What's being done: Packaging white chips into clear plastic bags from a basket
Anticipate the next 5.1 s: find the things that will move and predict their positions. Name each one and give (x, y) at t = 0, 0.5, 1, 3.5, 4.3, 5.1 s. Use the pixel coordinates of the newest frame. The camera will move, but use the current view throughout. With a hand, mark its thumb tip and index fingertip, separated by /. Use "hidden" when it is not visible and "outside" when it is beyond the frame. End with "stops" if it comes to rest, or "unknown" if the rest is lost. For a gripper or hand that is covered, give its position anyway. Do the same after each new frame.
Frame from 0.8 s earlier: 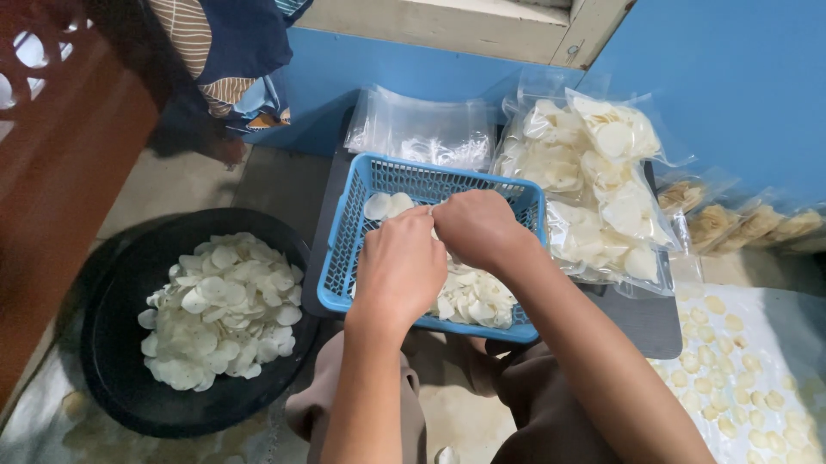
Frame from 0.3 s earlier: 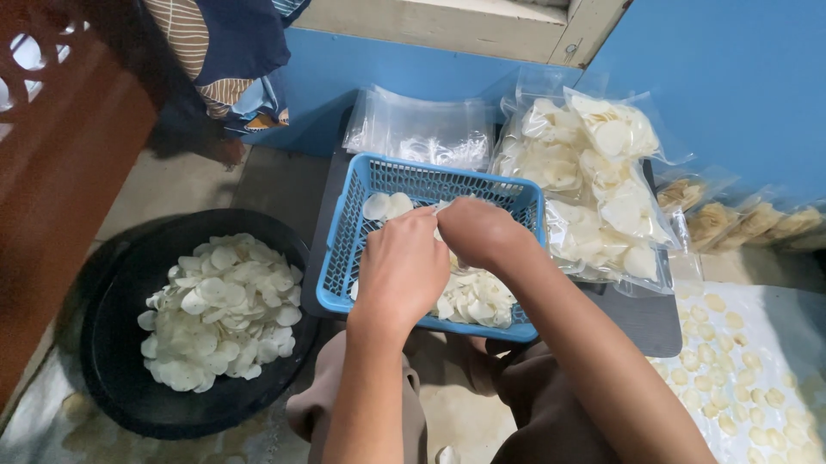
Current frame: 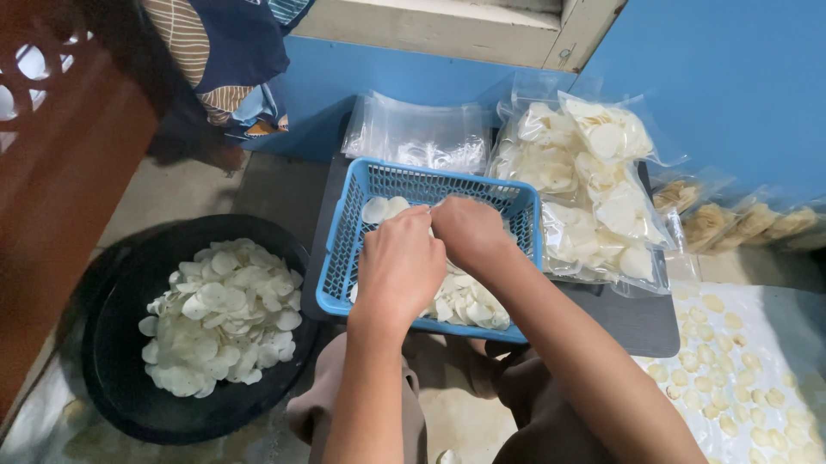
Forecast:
round white chip: hidden hidden hidden hidden (485, 166) (465, 169)
left hand: (420, 240)/(430, 227) (405, 239)/(409, 231) (407, 241)/(413, 227) unknown
right hand: (447, 230)/(450, 234) (482, 203)/(481, 201) (500, 209)/(501, 211) (453, 207)/(451, 203) (487, 160)/(482, 168) (478, 182)/(484, 183)

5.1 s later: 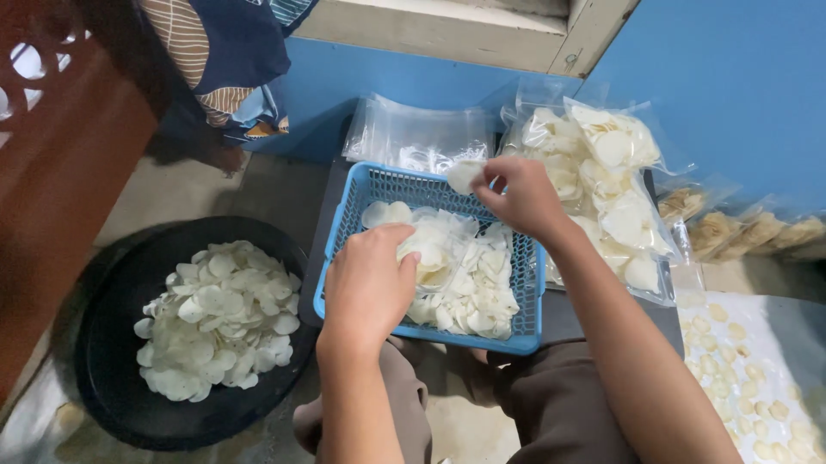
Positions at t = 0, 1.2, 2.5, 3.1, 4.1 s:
left hand: (413, 260)/(409, 235) (397, 252)/(410, 229) (413, 251)/(412, 223) stops
right hand: (478, 190)/(483, 191) (428, 271)/(428, 254) (483, 272)/(493, 262) (500, 229)/(495, 217) (437, 242)/(442, 256)

